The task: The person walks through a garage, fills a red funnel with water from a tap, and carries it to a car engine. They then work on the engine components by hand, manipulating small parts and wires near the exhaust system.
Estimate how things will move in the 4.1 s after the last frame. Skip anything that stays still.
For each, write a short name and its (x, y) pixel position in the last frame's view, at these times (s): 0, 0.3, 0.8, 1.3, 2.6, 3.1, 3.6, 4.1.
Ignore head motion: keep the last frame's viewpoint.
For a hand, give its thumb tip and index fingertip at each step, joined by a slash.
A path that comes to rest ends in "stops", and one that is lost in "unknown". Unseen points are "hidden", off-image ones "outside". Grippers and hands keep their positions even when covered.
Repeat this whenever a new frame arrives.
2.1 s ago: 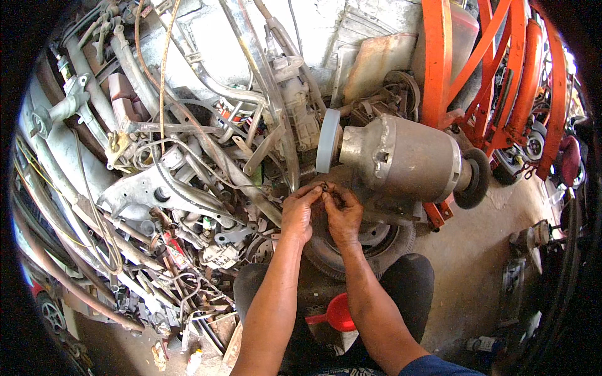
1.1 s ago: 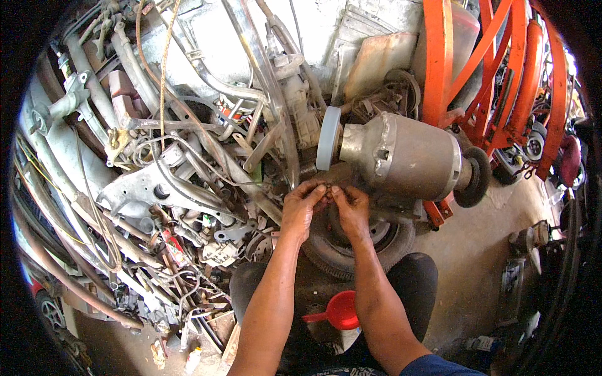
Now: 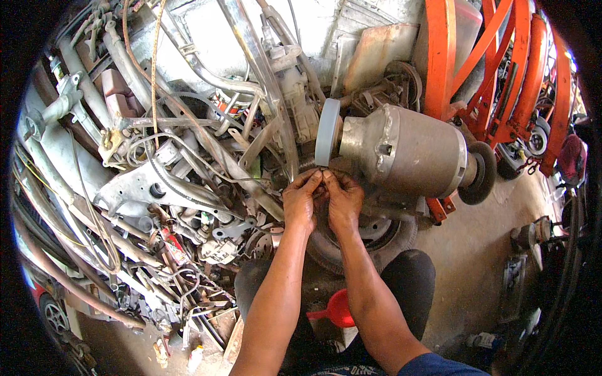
small metal nut-like part: (323, 169) (325, 170) (325, 230) (324, 280) hidden (323, 275) (322, 262) (325, 242)
left hand: (318, 173)/(319, 171) (320, 174)/(321, 174) (212, 196)/(212, 194) (187, 210)/(188, 205) (222, 195)/(223, 191) (285, 222)/(286, 217) (317, 262)/(318, 256) (316, 244)/(314, 232)
right hand: (326, 174)/(325, 173) (328, 176)/(326, 176) (309, 292)/(310, 287) (327, 286)/(326, 281) (346, 307)/(347, 302) (324, 282)/(327, 267) (323, 272)/(327, 257) (330, 247)/(324, 235)

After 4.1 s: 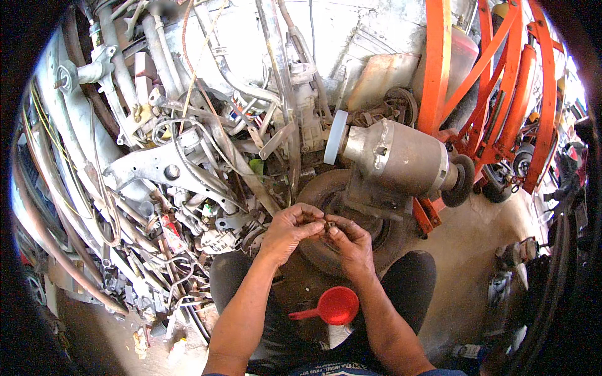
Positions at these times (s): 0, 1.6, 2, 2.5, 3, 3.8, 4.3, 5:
small metal nut-like part: (327, 226) (319, 214) (316, 208) (325, 193) (324, 188) (324, 181) stops
left hand: (320, 224)/(319, 215) (315, 218)/(314, 209) (313, 208)/(315, 203) (321, 196)/(321, 189) (322, 189)/(320, 188) (321, 182)/(320, 178) stops
right hand: (332, 229)/(327, 220) (323, 219)/(320, 209) (322, 212)/(320, 204) (328, 198)/(325, 195) (327, 193)/(324, 192) (328, 185)/(322, 186) (331, 184)/(328, 183) (332, 180)/(329, 179)

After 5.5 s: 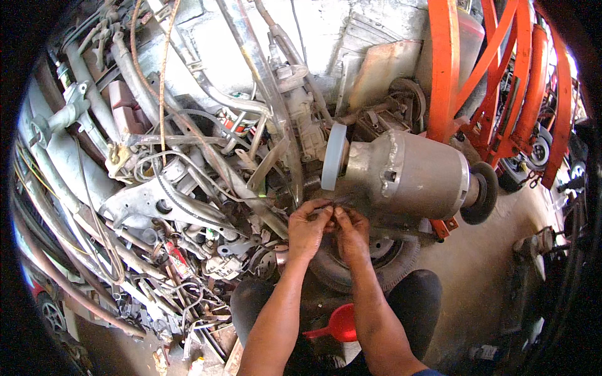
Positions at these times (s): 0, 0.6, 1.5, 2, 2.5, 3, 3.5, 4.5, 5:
small metal nut-like part: (334, 206) (333, 211) (327, 202) (324, 196) (327, 193) (328, 194) (324, 194) stops
left hand: (331, 208)/(330, 203) (330, 211)/(330, 209) (322, 207)/(323, 203) (313, 204)/(313, 202) stops
right hand: (337, 211)/(333, 208) (334, 217)/(333, 215) (331, 205)/(327, 205) (328, 200)/(326, 199) (329, 197)/(323, 200) (330, 198)/(324, 199) (326, 198)/(323, 199) (328, 198)/(324, 198) (331, 198)/(330, 197)

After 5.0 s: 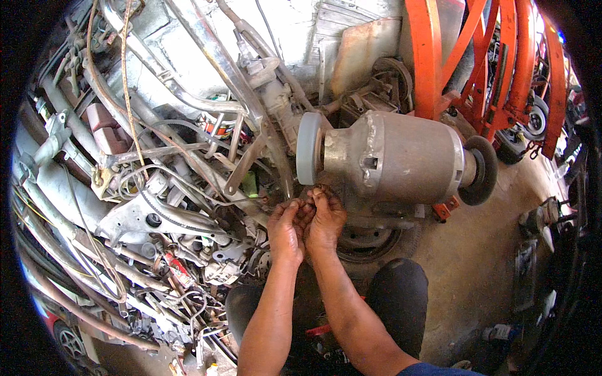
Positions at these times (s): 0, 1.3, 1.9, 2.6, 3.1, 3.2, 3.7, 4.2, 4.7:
left hand: (294, 201)/(295, 202) (292, 203)/(293, 201) (289, 204)/(292, 201) (291, 203)/(292, 202) (303, 202)/(301, 196) (306, 202)/(304, 196) (304, 201)/(305, 198) (308, 201)/(307, 197) (312, 199)/(310, 193)
right hand: (316, 191)/(315, 190) (315, 192)/(310, 191) (310, 191)/(308, 191) (313, 192)/(309, 191) (312, 199)/(310, 193) (313, 198)/(312, 193) (312, 203)/(312, 197) (315, 199)/(313, 194) (318, 191)/(316, 188)

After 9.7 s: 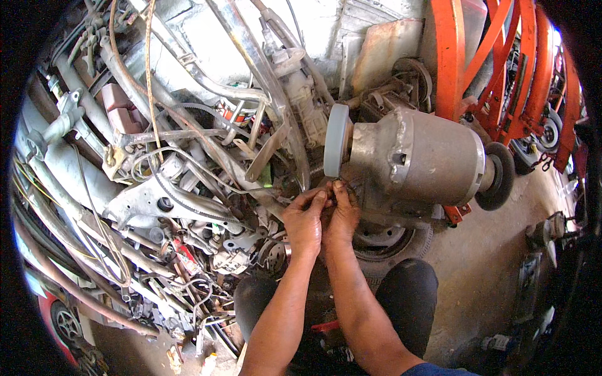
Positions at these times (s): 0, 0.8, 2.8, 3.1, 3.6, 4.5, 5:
small metal nut-like part: (335, 180) (336, 179) (333, 194) (338, 184) (338, 180) (338, 180) (343, 181)
left hand: (323, 193)/(325, 189) (324, 193)/(324, 189) (327, 197)/(328, 194) (334, 193)/(332, 189) (336, 190)/(333, 184) (334, 191)/(331, 185) (340, 189)/(339, 185)
right hand: (339, 183)/(333, 183) (339, 183)/(330, 184) (335, 199)/(336, 193) (339, 189)/(337, 184) (339, 184)/(336, 180) (338, 186)/(336, 180) (344, 185)/(341, 180)

